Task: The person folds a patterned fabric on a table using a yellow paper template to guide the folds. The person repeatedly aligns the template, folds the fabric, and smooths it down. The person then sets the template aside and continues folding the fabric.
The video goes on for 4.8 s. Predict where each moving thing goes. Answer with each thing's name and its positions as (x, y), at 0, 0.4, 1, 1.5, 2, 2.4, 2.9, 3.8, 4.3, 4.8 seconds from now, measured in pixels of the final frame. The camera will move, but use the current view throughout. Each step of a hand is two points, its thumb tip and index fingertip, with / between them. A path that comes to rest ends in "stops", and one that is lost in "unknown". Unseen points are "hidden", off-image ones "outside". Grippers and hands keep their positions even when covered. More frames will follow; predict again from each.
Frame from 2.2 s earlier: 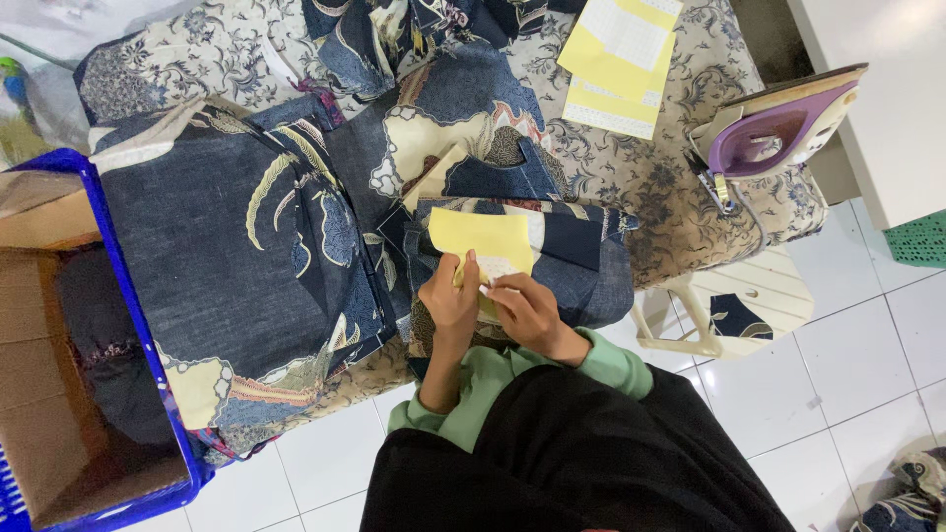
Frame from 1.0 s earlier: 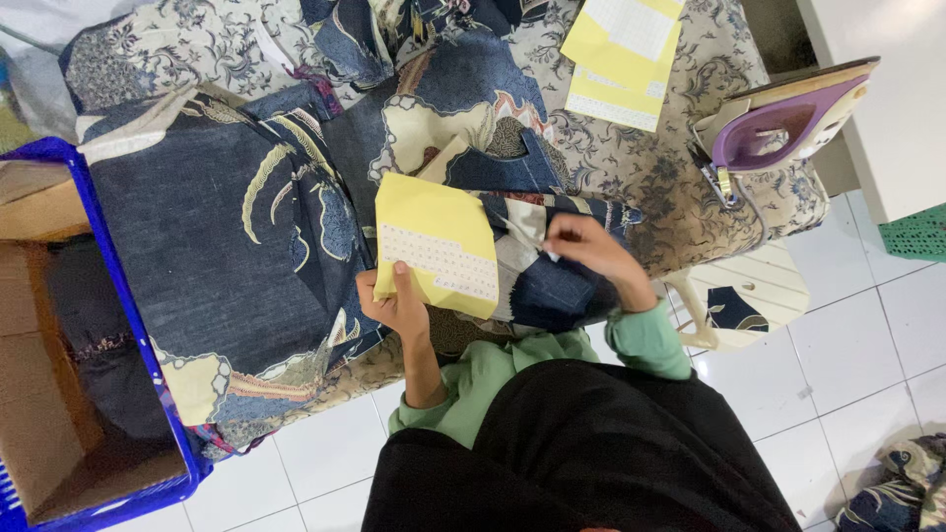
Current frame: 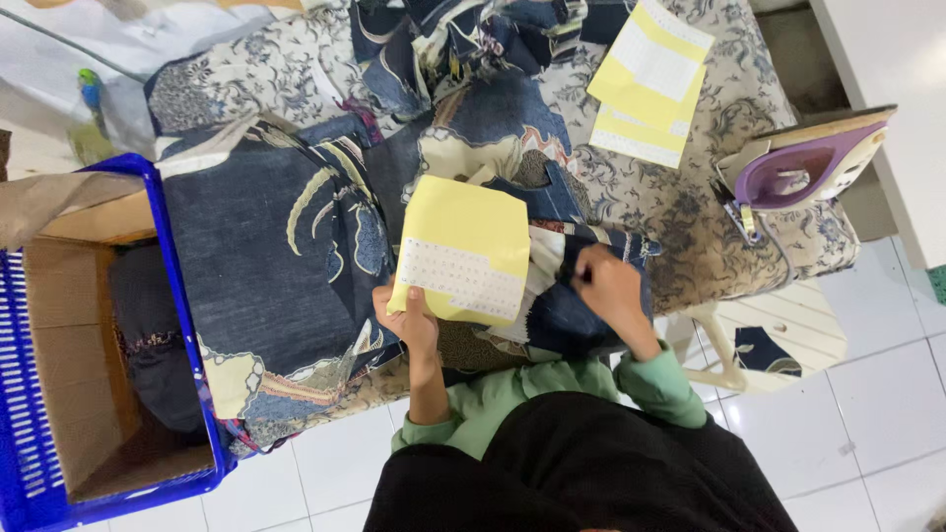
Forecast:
yellow sheet with white labels: (466, 251) (477, 258) (483, 268) (470, 266) (508, 252) (493, 257) (470, 261) (441, 269) (438, 262) (473, 249)
stack of navy patterned fabric pieces: (550, 288) (561, 294) (561, 298) (559, 295) (586, 295) (562, 279) (562, 279) (547, 289) (545, 288) (554, 272)
left hand: (411, 288)/(405, 292) (420, 296)/(411, 295) (425, 301)/(417, 303) (404, 300)/(395, 301) (462, 278)/(456, 281) (513, 295)/(486, 289) (482, 280)/(455, 278) (442, 282)/(412, 286) (437, 286)/(405, 288) (467, 291)/(438, 285)
right hand: (571, 282)/(576, 271) (576, 268)/(577, 256) (586, 268)/(584, 249) (582, 265)/(581, 249) (551, 354)/(542, 341) (521, 308)/(525, 303) (554, 279)/(559, 271) (572, 261)/(585, 248) (576, 266)/(584, 261) (536, 327)/(534, 316)

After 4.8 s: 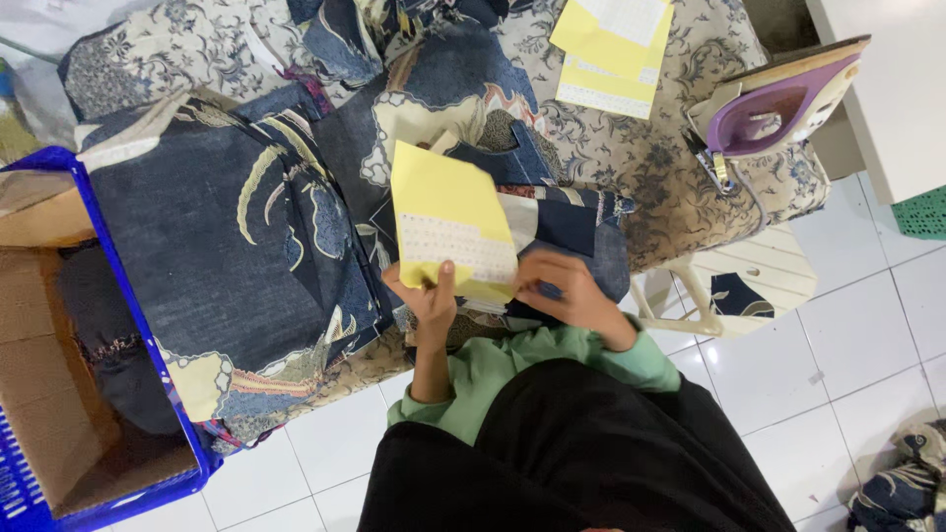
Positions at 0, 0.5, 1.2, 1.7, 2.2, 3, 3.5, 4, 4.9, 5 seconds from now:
yellow sheet with white labels: (449, 225) (452, 247) (426, 240) (416, 248) (407, 252) (403, 254) (397, 258) (389, 261) stops
stack of navy patterned fabric pieces: (535, 242) (535, 242) (533, 258) (530, 260) (524, 263) stops
left hand: (447, 269)/(415, 266) (485, 271)/(482, 264) (439, 278)/(424, 263) (428, 283)/(409, 269) (422, 284)/(398, 269) (417, 281)/(397, 268) (409, 283)/(394, 271) (403, 281)/(384, 271) (402, 280)/(379, 269) (400, 280)/(374, 269)
right hand: (519, 302)/(516, 290) (497, 284)/(502, 278) (560, 230)/(569, 220) (554, 221)/(567, 216) (549, 232)/(559, 222) (555, 234)/(572, 223) (565, 234)/(570, 226) (568, 224)/(574, 218) (543, 237)/(553, 234) (545, 239)/(556, 234)

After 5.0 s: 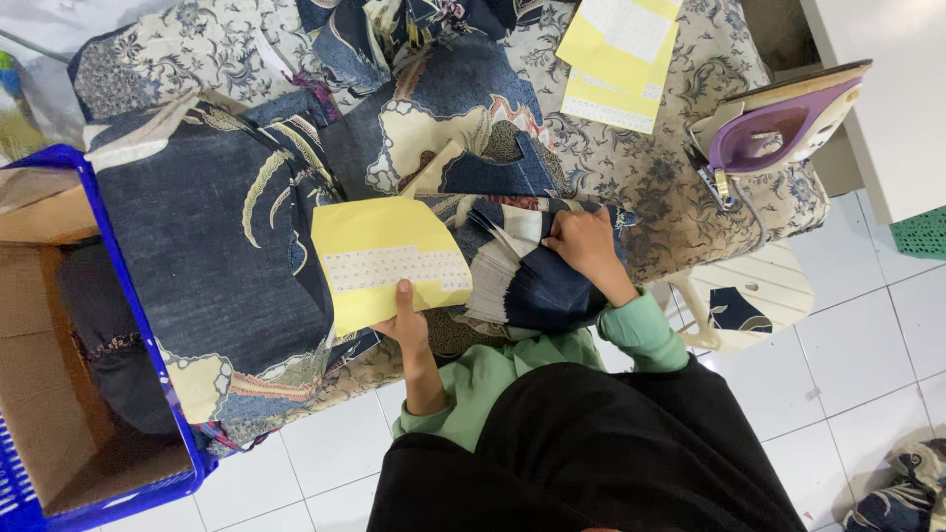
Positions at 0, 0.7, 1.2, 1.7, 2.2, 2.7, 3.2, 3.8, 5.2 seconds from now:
yellow sheet with white labels: (387, 262) (386, 258) (381, 261) (382, 259) (377, 259) (452, 231) (467, 233) (453, 250) (360, 262)
left hand: (402, 282)/(375, 270) (400, 278)/(374, 265) (391, 278)/(362, 265) (392, 280)/(367, 269) (388, 280)/(361, 268) (438, 269)/(423, 247) (488, 265)/(486, 255) (500, 274)/(496, 271) (398, 274)/(371, 264)
right hand: (547, 243)/(558, 239) (556, 236)/(561, 230) (551, 290)/(548, 283) (562, 239)/(577, 231) (542, 249)/(547, 216) (538, 356)/(525, 338) (522, 286)/(525, 276) (514, 299)/(524, 285) (556, 247)/(572, 232)

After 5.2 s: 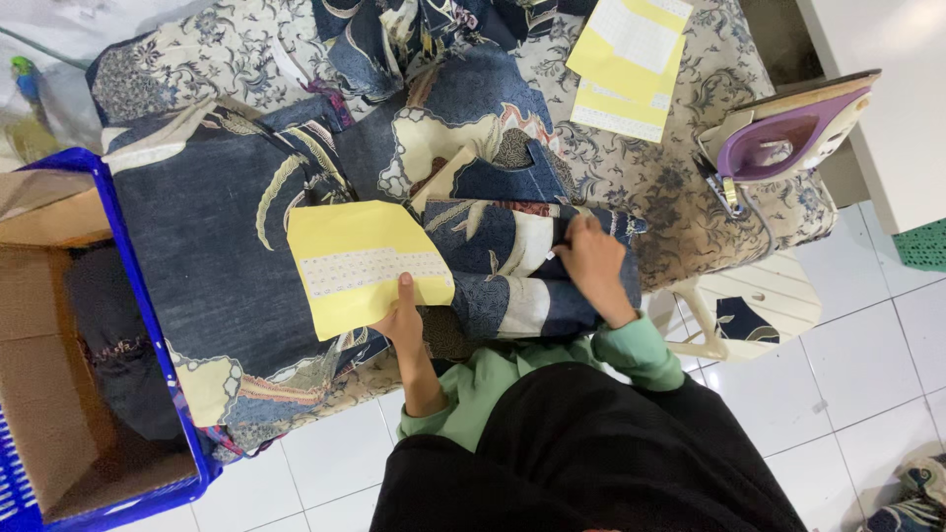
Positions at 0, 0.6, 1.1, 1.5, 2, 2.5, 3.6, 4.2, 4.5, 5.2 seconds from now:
yellow sheet with white labels: (365, 266) (364, 272) (372, 272) (371, 269) (433, 255) (414, 256) (497, 223) (523, 230) (526, 226) (428, 227)
left hand: (402, 277)/(375, 268) (401, 279)/(379, 269) (408, 279)/(380, 268) (406, 280)/(384, 269) (458, 280)/(453, 271) (439, 274)/(427, 263) (490, 280)/(489, 271) (516, 279)/(516, 267) (515, 276)/(515, 262) (418, 277)/(409, 271)
right hand: (559, 249)/(574, 235) (553, 305)/(552, 295) (564, 246)/(561, 230) (574, 348)/(565, 337) (497, 302)/(505, 297) (566, 248)/(571, 238) (516, 292)/(517, 264) (529, 272)/(535, 271) (524, 274)/(530, 273) (552, 278)/(565, 271)

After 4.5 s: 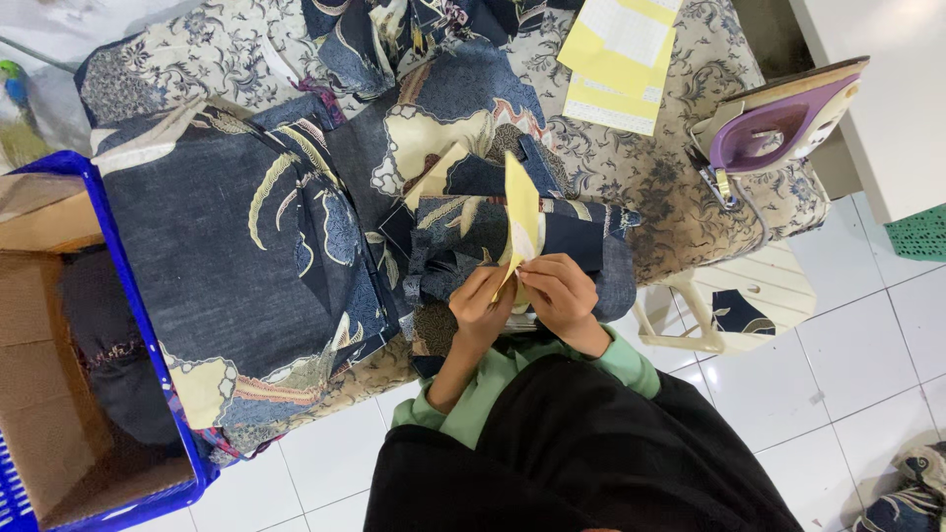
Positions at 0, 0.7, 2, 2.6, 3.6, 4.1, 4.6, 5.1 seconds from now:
yellow sheet with white labels: (520, 222) (422, 223) (398, 224) (403, 222) (398, 224) (464, 247) (484, 258) (492, 263)
left hand: (509, 272)/(509, 257) (413, 273)/(403, 267) (395, 273)/(389, 269) (398, 272)/(392, 268) (387, 275)/(383, 270) (436, 279)/(425, 273) (493, 294)/(489, 291) (485, 282)/(478, 297)
right hand: (519, 269)/(524, 268) (547, 275)/(560, 268) (566, 244)/(570, 217) (546, 247)/(552, 233) (552, 241)/(559, 217) (521, 304)/(513, 284) (497, 295)/(505, 284) (503, 297)/(508, 297)

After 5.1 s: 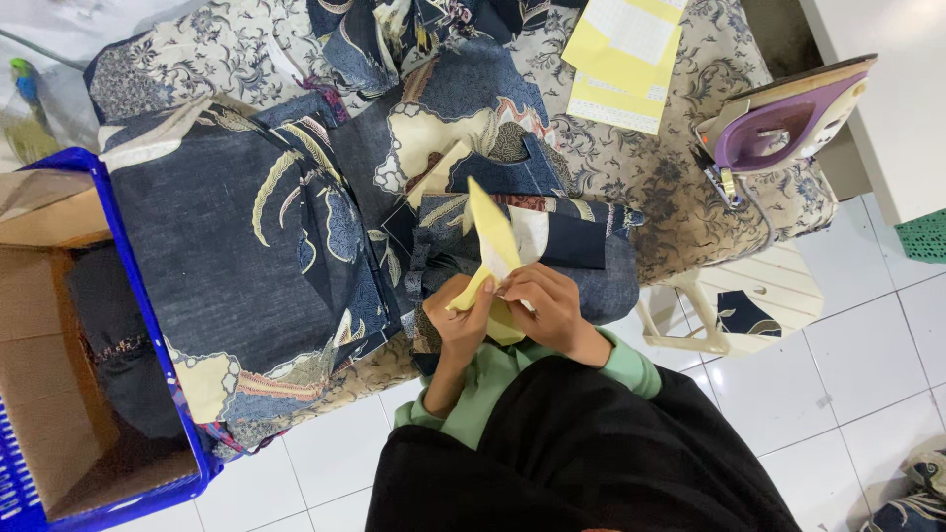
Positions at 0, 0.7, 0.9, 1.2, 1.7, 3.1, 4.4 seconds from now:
yellow sheet with white labels: (495, 259) (492, 252) (450, 243) (411, 260) (407, 257) (393, 259) (333, 266)
left hand: (488, 278)/(481, 293) (473, 267)/(469, 279) (424, 270)/(426, 269) (396, 275)/(398, 273) (389, 277)/(390, 274) (373, 283)/(377, 278) (474, 253)/(499, 215)
right hand: (506, 292)/(511, 293) (534, 252)/(542, 242) (555, 237)/(567, 233) (566, 236)/(568, 232) (549, 254)/(551, 244) (541, 290)/(545, 268) (544, 370)/(515, 325)

